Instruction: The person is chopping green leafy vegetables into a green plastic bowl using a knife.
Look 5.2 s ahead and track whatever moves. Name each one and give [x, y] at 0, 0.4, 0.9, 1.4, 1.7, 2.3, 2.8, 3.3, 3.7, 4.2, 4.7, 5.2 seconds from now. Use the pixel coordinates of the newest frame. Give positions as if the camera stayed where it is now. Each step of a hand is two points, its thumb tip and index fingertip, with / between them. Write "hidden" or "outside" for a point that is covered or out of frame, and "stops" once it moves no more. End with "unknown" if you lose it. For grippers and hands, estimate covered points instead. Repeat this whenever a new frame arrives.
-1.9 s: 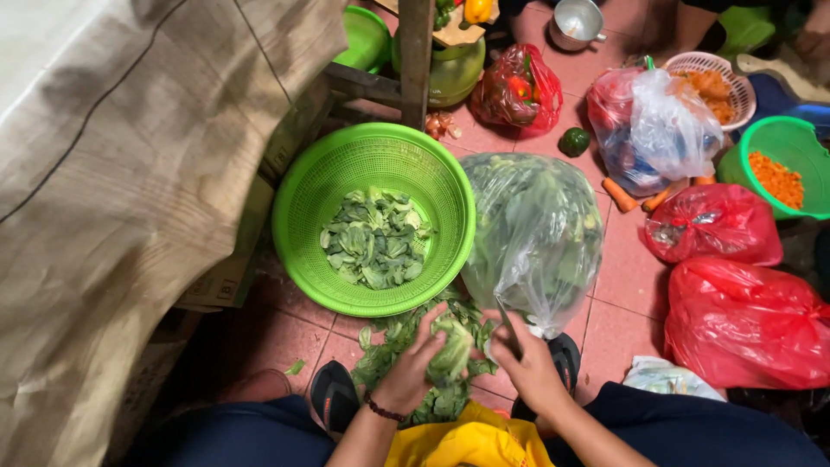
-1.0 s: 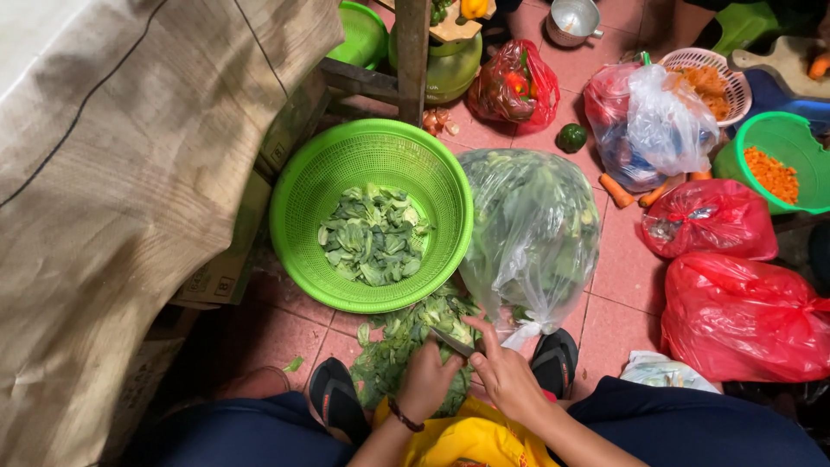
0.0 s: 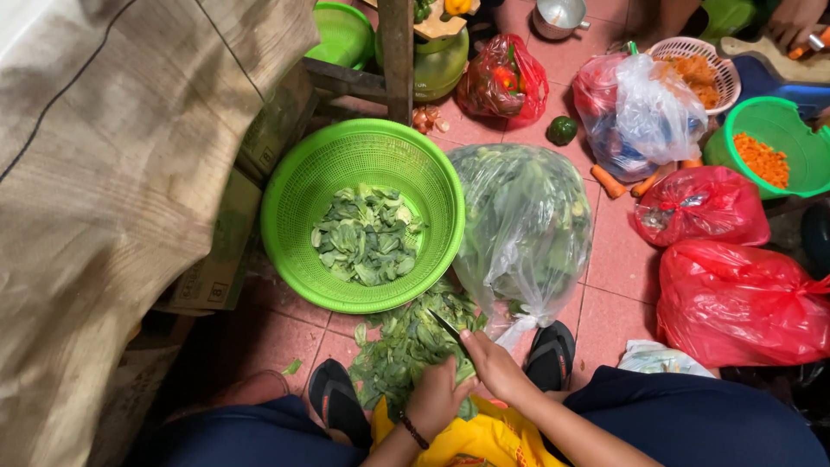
red-handled knife: [455, 336] [457, 330] [469, 309] [472, 330] [472, 334] [475, 335] [487, 306] [495, 305] [497, 309] [496, 311] [492, 319] [490, 316]
small leafy cabbage head: [463, 376] [464, 374] [487, 387] [450, 366] [450, 367] [444, 364] [455, 358] [454, 345] [456, 342] [458, 337] [454, 333] [451, 332]
left hand: [476, 381]/[457, 377] [475, 380]/[455, 372] [498, 397]/[494, 387] [433, 332]/[429, 328] [438, 332]/[432, 330] [446, 344]/[469, 334] [454, 352]/[459, 336] [445, 334]/[454, 332] [457, 342]/[460, 329] [452, 338]/[464, 337] [454, 345]/[457, 326] [449, 338]/[454, 329]
right hand: [465, 333]/[471, 351] [469, 328]/[463, 335] [481, 307]/[479, 313] [450, 343]/[465, 345] [450, 348]/[470, 351] [458, 364]/[443, 342] [466, 325]/[475, 319] [477, 319]/[479, 322] [472, 325]/[480, 333] [474, 323]/[475, 325] [476, 328]/[481, 348] [476, 327]/[476, 347]

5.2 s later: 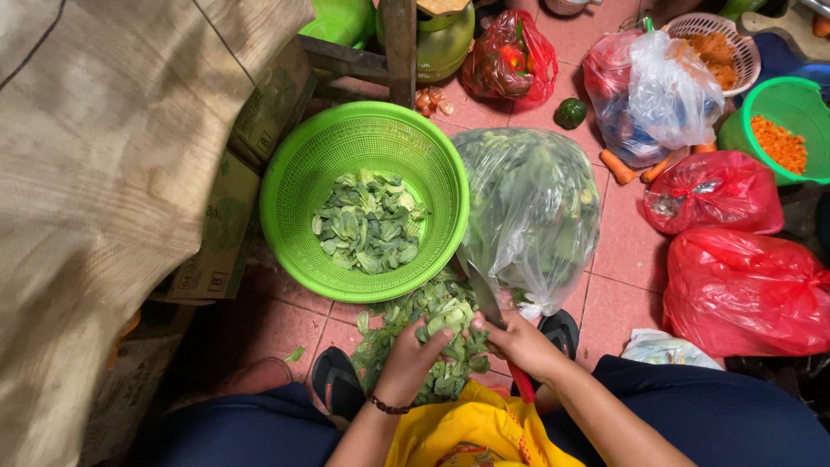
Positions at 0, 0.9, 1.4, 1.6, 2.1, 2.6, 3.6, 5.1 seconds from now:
red-handled knife: [490, 309] hidden hidden hidden [612, 275] [567, 291] [510, 312] [457, 301]
small leafy cabbage head: hidden hidden hidden [554, 286] [573, 285] [519, 305] [433, 336] [462, 362]
left hand: [448, 331]/[453, 322] [454, 386]/[447, 347] [437, 368]/[425, 330] [437, 365]/[424, 328] [457, 351]/[453, 324] [497, 327]/[481, 299] [457, 340]/[440, 312] [477, 371]/[468, 357]
right hand: [475, 320]/[476, 339] [540, 283]/[563, 252] [565, 270]/[597, 255] [574, 266]/[588, 256] [601, 288]/[608, 278] [549, 313]/[545, 298] [518, 308]/[497, 293] [466, 305]/[476, 299]

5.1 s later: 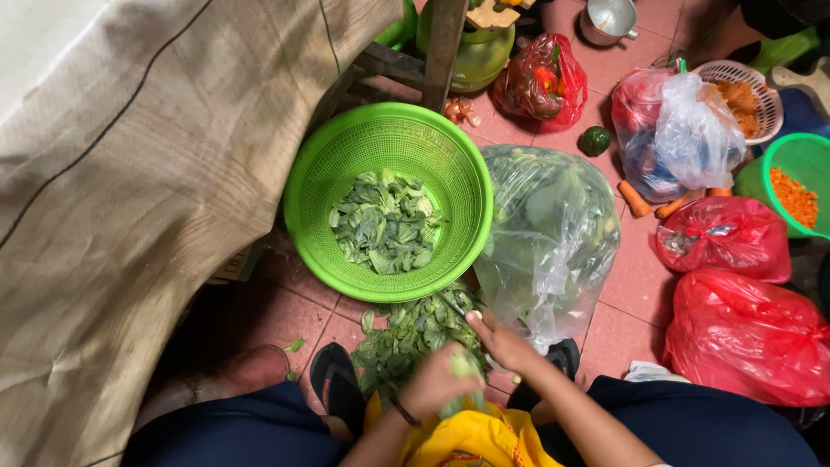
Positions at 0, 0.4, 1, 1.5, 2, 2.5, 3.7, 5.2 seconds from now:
red-handled knife: [462, 311] [468, 321] [490, 315] [468, 320] [502, 364] [492, 334] [489, 288] [533, 328]
small leafy cabbage head: [463, 372] [448, 352] [451, 343] [456, 340] [476, 344] [479, 341] [445, 255] hidden
left hand: [478, 383]/[469, 368] [445, 327]/[452, 327] [439, 336]/[438, 315] [439, 332]/[443, 311] [466, 355]/[463, 336] [457, 349]/[460, 322] [392, 299]/[389, 287] [478, 323]/[475, 312]
right hand: [471, 317]/[480, 312] [449, 348]/[460, 327] [466, 335]/[469, 321] [457, 342]/[463, 317] [485, 324]/[471, 325] [505, 291]/[469, 314] [517, 246]/[473, 269] [521, 322]/[508, 295]

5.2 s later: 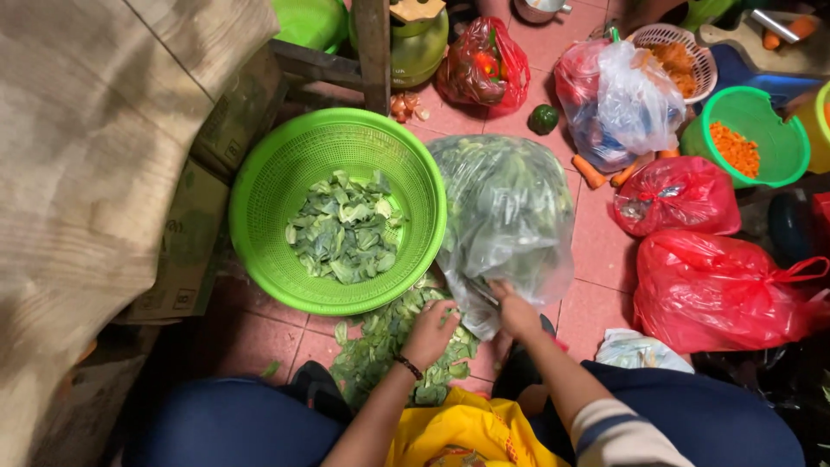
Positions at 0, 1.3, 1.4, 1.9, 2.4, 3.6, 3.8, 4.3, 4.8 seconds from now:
red-handled knife: [519, 311] [438, 330] [434, 334] [434, 335] [433, 336] [514, 302] [519, 291] [484, 385] [440, 335]
clear plastic bag of greens: [504, 221] [502, 245] stops
small leafy cabbage head: hidden [433, 343] [430, 341] [440, 354] [392, 323] hidden hidden hidden hidden
small leafy cabbage head: hidden hidden hidden hidden hidden [505, 292] [512, 288] [430, 351] [423, 346]
left hand: [457, 316]/[454, 305] [438, 342]/[430, 333] [434, 341]/[426, 332] [443, 364]/[436, 352] [377, 306]/[409, 298] [318, 303]/[342, 288] [347, 300]/[366, 289] [423, 329]/[448, 332] [433, 357]/[426, 317]
right hand: [506, 307]/[491, 282] [455, 343]/[440, 321] [450, 346]/[435, 321] [442, 336]/[445, 343] [442, 341]/[450, 351] [516, 319]/[513, 305] [517, 305]/[520, 308] [497, 371]/[457, 356] [454, 348]/[437, 320]

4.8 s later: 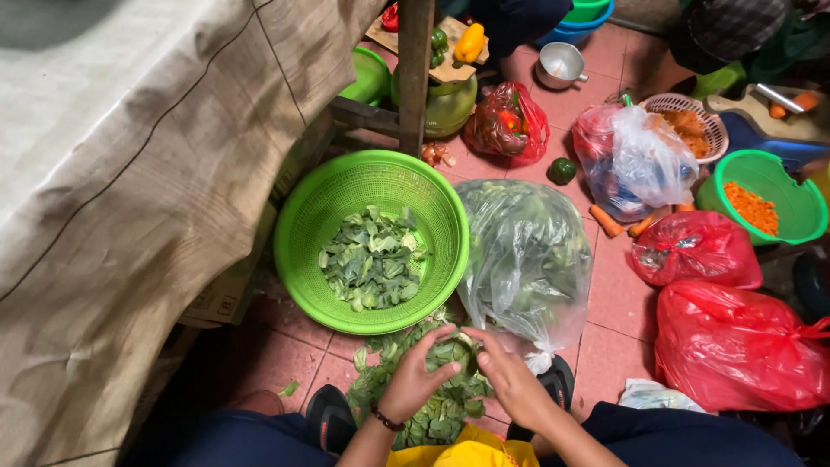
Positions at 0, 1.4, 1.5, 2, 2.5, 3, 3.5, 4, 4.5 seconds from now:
red-handled knife: [469, 341] [458, 352] [456, 349] [477, 347] [485, 341] [497, 343] [496, 338] [517, 328] [501, 333]
small leafy cabbage head: [451, 354] [456, 379] [458, 381] [463, 382] [457, 360] [458, 366] [456, 364] [450, 351] [452, 351]
left hand: [459, 366]/[453, 328] [472, 398]/[464, 381] [474, 401]/[464, 384] [474, 386]/[472, 379] [471, 374]/[452, 344] [454, 363]/[451, 339] [433, 347]/[458, 346] [438, 345]/[452, 337] [435, 340]/[446, 325]
right hand: [484, 353]/[466, 328] [469, 360]/[469, 361] [471, 358]/[467, 363] [486, 351]/[495, 370] [460, 361]/[471, 348] [480, 357]/[481, 361] [475, 352]/[467, 348] [497, 346]/[492, 340] [475, 356]/[482, 356]

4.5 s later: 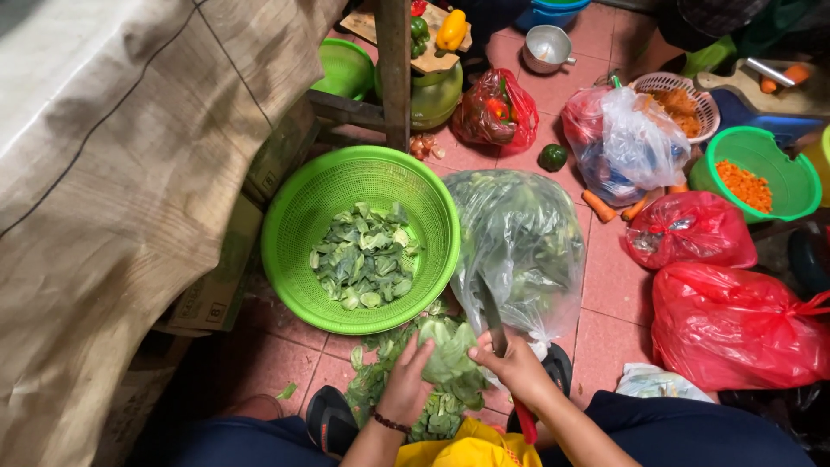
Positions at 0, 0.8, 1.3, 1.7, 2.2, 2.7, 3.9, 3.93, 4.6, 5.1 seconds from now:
red-handled knife: [497, 331] [563, 358] [571, 348] [537, 306] [477, 308] [453, 364] [495, 332] [496, 332] [495, 335] [498, 316]
small leafy cabbage head: hidden hidden hidden [538, 337] [445, 349] [445, 362] [450, 364] [450, 363] [446, 356] [444, 357]
left hand: [428, 340]/[441, 325] [299, 332]/[300, 312] [307, 333]/[308, 312] [389, 329]/[399, 313] [451, 349]/[444, 321] [456, 370]/[453, 345] [433, 343]/[459, 341] [434, 343]/[459, 340] [451, 352]/[445, 340] [445, 356]/[437, 345]
right hand: [471, 355]/[479, 355] [525, 318]/[526, 312] [523, 312]/[533, 311] [541, 336]/[556, 334] [490, 319]/[485, 338] [463, 369]/[452, 338] [476, 354]/[469, 336] [476, 354]/[469, 335] [480, 352]/[481, 347] [492, 337]/[493, 327]

